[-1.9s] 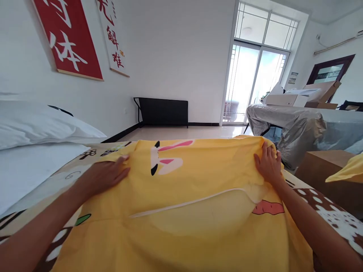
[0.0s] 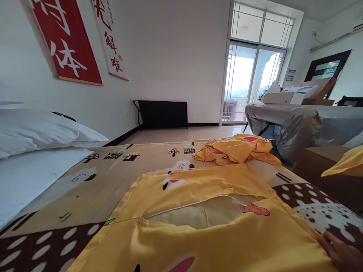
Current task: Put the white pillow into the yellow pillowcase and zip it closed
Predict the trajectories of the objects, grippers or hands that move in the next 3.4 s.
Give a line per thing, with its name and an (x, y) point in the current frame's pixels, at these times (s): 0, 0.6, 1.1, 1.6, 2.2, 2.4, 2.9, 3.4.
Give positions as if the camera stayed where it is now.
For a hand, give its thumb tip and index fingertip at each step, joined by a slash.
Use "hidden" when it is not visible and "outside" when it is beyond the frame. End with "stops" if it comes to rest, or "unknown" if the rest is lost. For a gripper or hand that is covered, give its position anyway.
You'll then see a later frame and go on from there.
yellow rabbit-print pillowcase: hidden (202, 229) (200, 225) (198, 223) (200, 222) (200, 221) stops

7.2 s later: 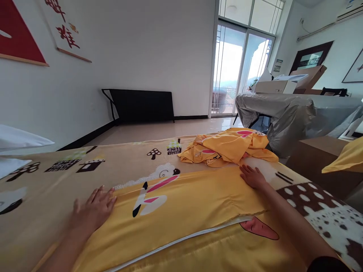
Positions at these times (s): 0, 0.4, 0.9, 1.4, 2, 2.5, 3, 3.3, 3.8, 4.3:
yellow rabbit-print pillowcase: (190, 225) (188, 227) (183, 240) (189, 245) (182, 255) (187, 252) (181, 235) (180, 235) (180, 235) (187, 233)
left hand: (108, 197)/(115, 186) (183, 189)/(185, 181) (85, 230)/(96, 215) (173, 213)/(174, 198) (63, 265)/(72, 246) (135, 233)/(148, 213) (225, 185)/(222, 178) stops
right hand: (243, 174)/(242, 167) (192, 187)/(190, 180) (248, 185)/(246, 177) (191, 209)/(193, 194) (261, 200)/(255, 191) (240, 222)/(231, 223) (239, 221)/(234, 226) (242, 218)/(235, 209) (242, 218)/(241, 220) (241, 222)/(229, 222)

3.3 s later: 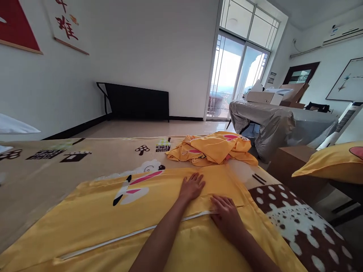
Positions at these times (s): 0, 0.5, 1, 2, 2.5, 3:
yellow rabbit-print pillowcase: (156, 225) (156, 226) (163, 223) (154, 250) (153, 256) (148, 264)
right hand: (214, 211)/(209, 204) (214, 212)/(213, 214) (211, 214)/(202, 214) (248, 259)/(242, 229) outside (233, 249)/(228, 221)

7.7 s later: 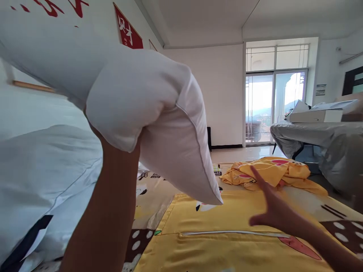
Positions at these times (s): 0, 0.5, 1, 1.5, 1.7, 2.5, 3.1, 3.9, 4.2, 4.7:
white pillow: hidden hidden (263, 150) (271, 188) (255, 192) (271, 182) (275, 187) (259, 179) (292, 193) (290, 208)

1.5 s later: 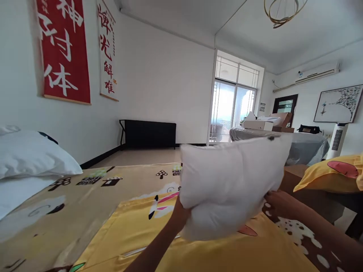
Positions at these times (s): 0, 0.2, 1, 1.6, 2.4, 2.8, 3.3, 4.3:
white pillow: (230, 185) (216, 191) (229, 180) (232, 184) (221, 178) (246, 188) (244, 201) (249, 205)
left hand: (201, 200)/(191, 189) (196, 206)/(187, 197) (181, 209)/(179, 212) (174, 212)/(177, 213) (179, 205)/(185, 205) (189, 241)/(190, 244) (210, 228)/(196, 190) (200, 211)/(201, 206)
right hand: (268, 202)/(266, 202) (228, 193)/(222, 167) (190, 235)/(187, 213) (200, 223)/(186, 213) (199, 184)/(194, 183) (206, 196)/(205, 198) unknown

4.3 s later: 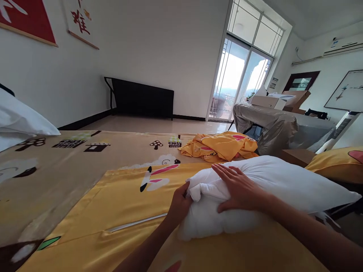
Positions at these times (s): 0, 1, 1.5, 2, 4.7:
yellow rabbit-print pillowcase: (150, 223) (162, 222) (173, 225) hidden outside
white pillow: (264, 195) (297, 211) (327, 196) (316, 197) hidden
left hand: (199, 193)/(200, 186) (184, 233)/(190, 226) (193, 236)/(193, 237) unknown
right hand: (219, 210)/(212, 168) (251, 206)/(257, 208) (266, 182)/(262, 182) (257, 185)/(250, 183) unknown

